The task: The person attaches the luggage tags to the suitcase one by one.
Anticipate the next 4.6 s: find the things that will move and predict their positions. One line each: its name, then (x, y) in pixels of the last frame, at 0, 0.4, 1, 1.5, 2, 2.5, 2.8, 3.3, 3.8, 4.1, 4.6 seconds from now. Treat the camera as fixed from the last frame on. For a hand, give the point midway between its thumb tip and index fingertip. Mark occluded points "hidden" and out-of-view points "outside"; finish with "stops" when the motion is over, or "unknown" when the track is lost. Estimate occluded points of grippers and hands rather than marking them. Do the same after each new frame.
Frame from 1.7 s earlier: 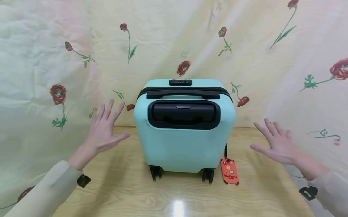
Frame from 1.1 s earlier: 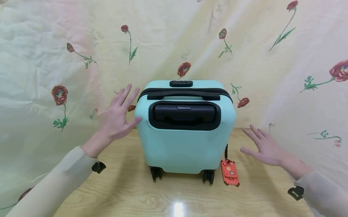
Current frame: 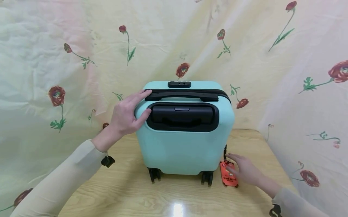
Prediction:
orange luggage tag with black strap: (228, 174) (227, 173) (228, 170) (229, 168) (237, 159) (246, 139) (251, 127) (256, 111) (256, 103) (254, 100) (252, 93)
right hand: (231, 161) (226, 171) (231, 169) (233, 168) (241, 159) (250, 138) (254, 125) (259, 108) (258, 100) (256, 97) (251, 92)

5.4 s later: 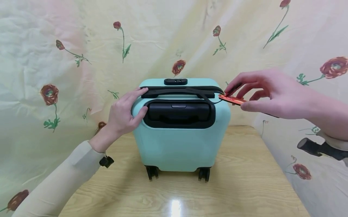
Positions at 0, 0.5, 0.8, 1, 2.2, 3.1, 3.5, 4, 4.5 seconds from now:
orange luggage tag with black strap: (235, 101) (229, 102) (221, 98) (216, 96) (203, 94) (204, 99) (206, 104) (194, 119) (185, 109)
left hand: (153, 97) (153, 97) (153, 98) (153, 98) (179, 89) (178, 90) (178, 86) (181, 78) (189, 74)
right hand: (236, 100) (229, 101) (225, 98) (220, 97) (208, 94) (207, 99) (206, 106) (201, 102) (191, 85)

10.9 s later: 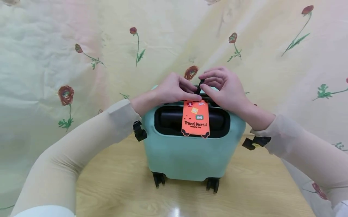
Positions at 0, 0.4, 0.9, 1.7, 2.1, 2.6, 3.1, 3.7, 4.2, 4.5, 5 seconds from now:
right hand: (206, 83) (206, 85) (206, 88) (206, 96) (206, 96) (209, 89) (204, 93) (205, 93) (205, 94) (207, 90) (204, 88)

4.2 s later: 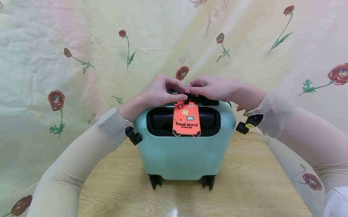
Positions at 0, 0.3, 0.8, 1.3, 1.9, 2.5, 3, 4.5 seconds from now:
right hand: (194, 93) (196, 89) (193, 87) (196, 87) (193, 89) (193, 90) stops

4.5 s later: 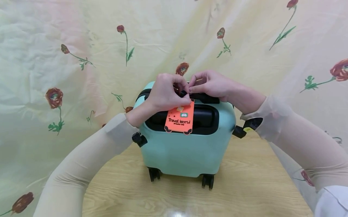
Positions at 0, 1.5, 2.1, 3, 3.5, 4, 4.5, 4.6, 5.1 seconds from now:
left hand: (194, 95) (195, 92) (193, 81) (194, 84) (192, 88) (195, 83) (194, 87) (196, 87) (192, 87)
right hand: (193, 90) (193, 92) (192, 82) (192, 83) (192, 84) (193, 79) (194, 81) stops

